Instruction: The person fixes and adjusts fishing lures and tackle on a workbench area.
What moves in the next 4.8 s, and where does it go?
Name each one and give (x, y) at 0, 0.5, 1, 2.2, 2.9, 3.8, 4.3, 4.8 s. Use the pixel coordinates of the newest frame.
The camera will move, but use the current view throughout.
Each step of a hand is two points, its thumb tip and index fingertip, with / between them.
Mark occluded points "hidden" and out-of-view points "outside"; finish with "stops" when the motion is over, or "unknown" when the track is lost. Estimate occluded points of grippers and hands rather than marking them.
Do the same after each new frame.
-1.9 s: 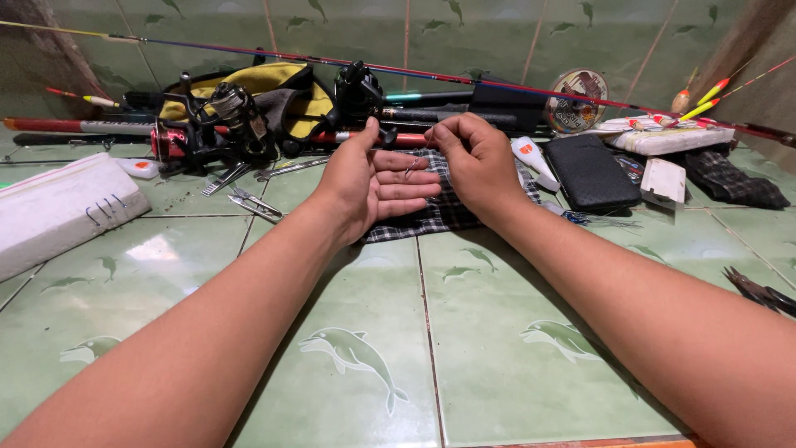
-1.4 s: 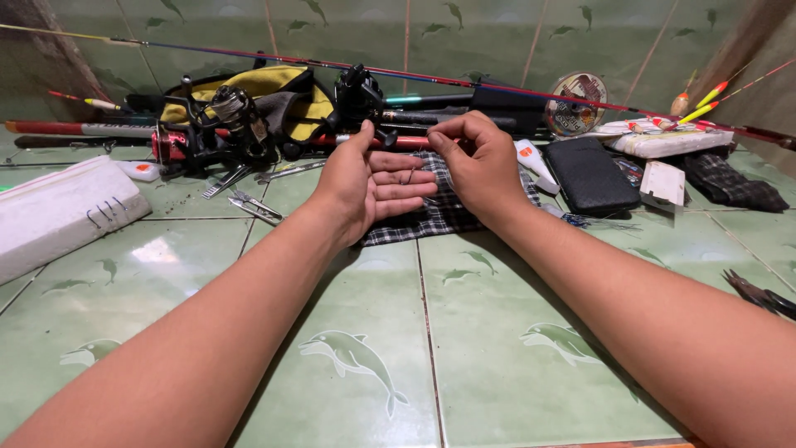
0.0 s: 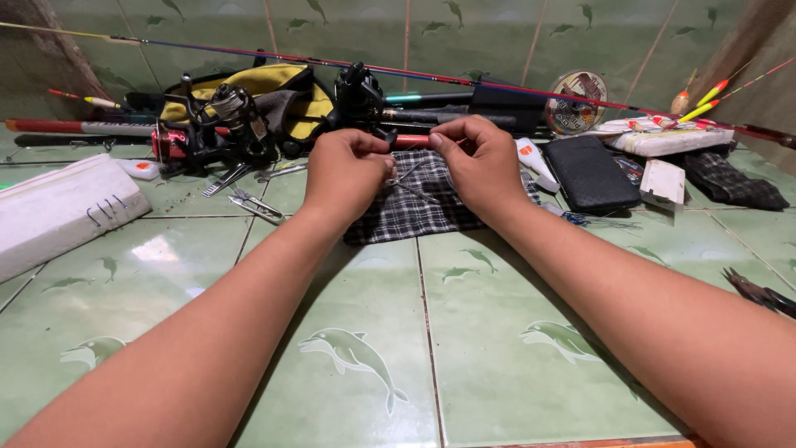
metal nail clipper: (412, 185) (412, 185) (412, 185) (412, 185) (412, 185) (462, 106) (464, 117) (433, 153)
left hand: (389, 168)/(388, 151) (359, 158)/(364, 145) (334, 163)/(346, 150) (353, 166)/(364, 150) (356, 164)/(362, 152) (358, 163)/(364, 151) (358, 161)/(366, 148) (356, 145)/(364, 131)
right hand: (433, 139)/(433, 134) (458, 138)/(446, 129) (469, 150)/(469, 139) (481, 167)/(463, 153) (432, 193)/(435, 191) (493, 100)/(477, 116) (476, 101)/(454, 100) (416, 168)/(415, 148)

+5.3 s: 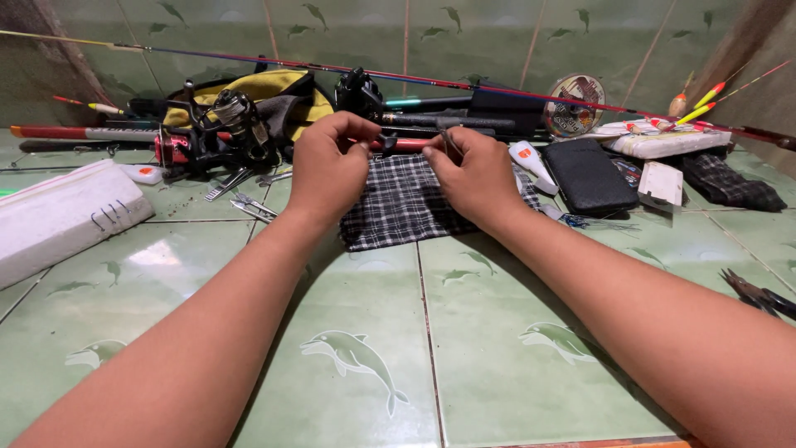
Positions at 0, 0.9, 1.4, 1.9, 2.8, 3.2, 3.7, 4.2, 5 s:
metal nail clipper: (450, 146) (460, 134) (459, 134) (459, 133) (462, 135) (462, 135) (458, 134) (435, 140) (413, 159)
small fishing hook tied to thin line: hidden (410, 183) (409, 170) (407, 169) (411, 190) (413, 198) (414, 189) (392, 166) (398, 176)
left hand: (360, 148)/(378, 134) (401, 184)/(407, 171) (408, 175)/(407, 154) (407, 173)/(411, 157) (412, 190)/(416, 162) (414, 199)/(419, 163) (412, 190)/(426, 135) (387, 168)/(402, 120) (392, 172)/(413, 124)
right hand: (433, 153)/(427, 150) (440, 143)/(436, 142) (440, 142)/(436, 141) (440, 141)/(436, 139) (443, 140)/(439, 140) (441, 143)/(439, 141) (441, 150)/(432, 143) (421, 143)/(412, 151) (408, 171)/(396, 169)

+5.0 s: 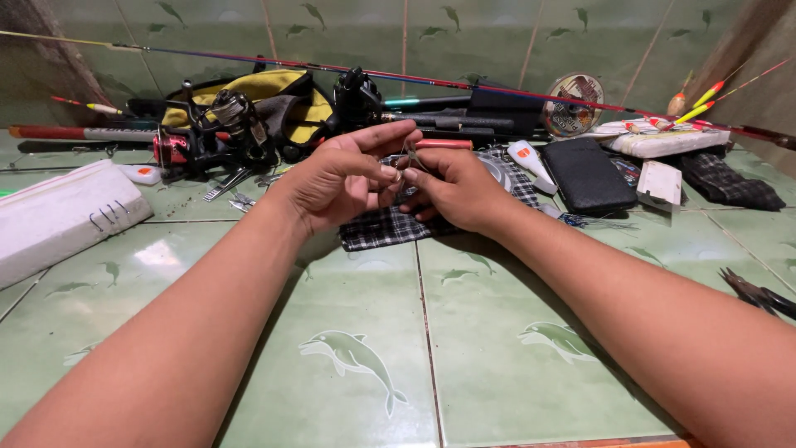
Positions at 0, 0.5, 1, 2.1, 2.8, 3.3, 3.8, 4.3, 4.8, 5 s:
metal nail clipper: (414, 159) (409, 159) (409, 161) (411, 155) (412, 153) (412, 151) (415, 146) (421, 144) (416, 154) (416, 155)
small fishing hook tied to thin line: (399, 175) (399, 174) (400, 174) (400, 172) (400, 172) (398, 171) (396, 171) (387, 174) (401, 165) (409, 156)
left hand: (393, 172)/(414, 123) (395, 173)/(416, 124) (397, 170)/(418, 121) (395, 169)/(418, 118) (396, 167)/(419, 119) (394, 167)/(419, 118) (391, 167)/(414, 118) (381, 176)/(389, 132) (393, 169)/(408, 151) (404, 164)/(407, 152)
right hand: (409, 171)/(397, 169) (410, 164)/(400, 174) (410, 159)/(401, 170) (413, 152)/(402, 164) (413, 152)/(404, 167) (411, 152)/(404, 168) (415, 149)/(413, 174) (419, 150)/(421, 175) (415, 160)/(415, 175) (414, 163)/(419, 180)

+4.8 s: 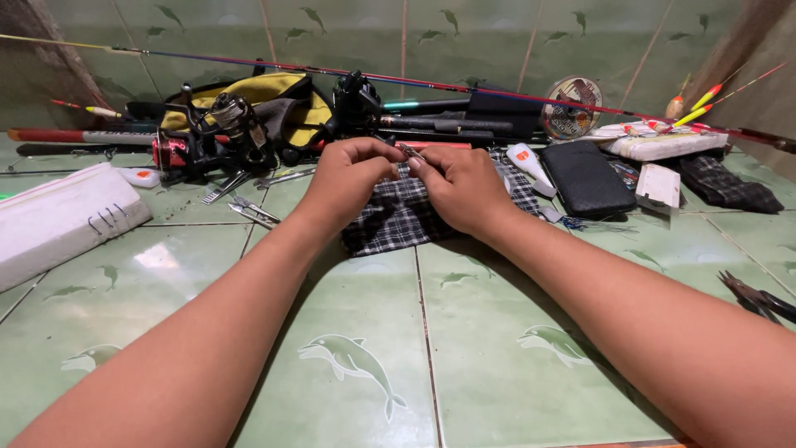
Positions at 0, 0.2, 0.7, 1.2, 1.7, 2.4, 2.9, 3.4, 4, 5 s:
right hand: (413, 162)/(414, 177) (413, 165)/(417, 182) (412, 167)/(412, 183) (413, 165)/(404, 178) (417, 169)/(413, 190) (419, 166)/(424, 194) stops

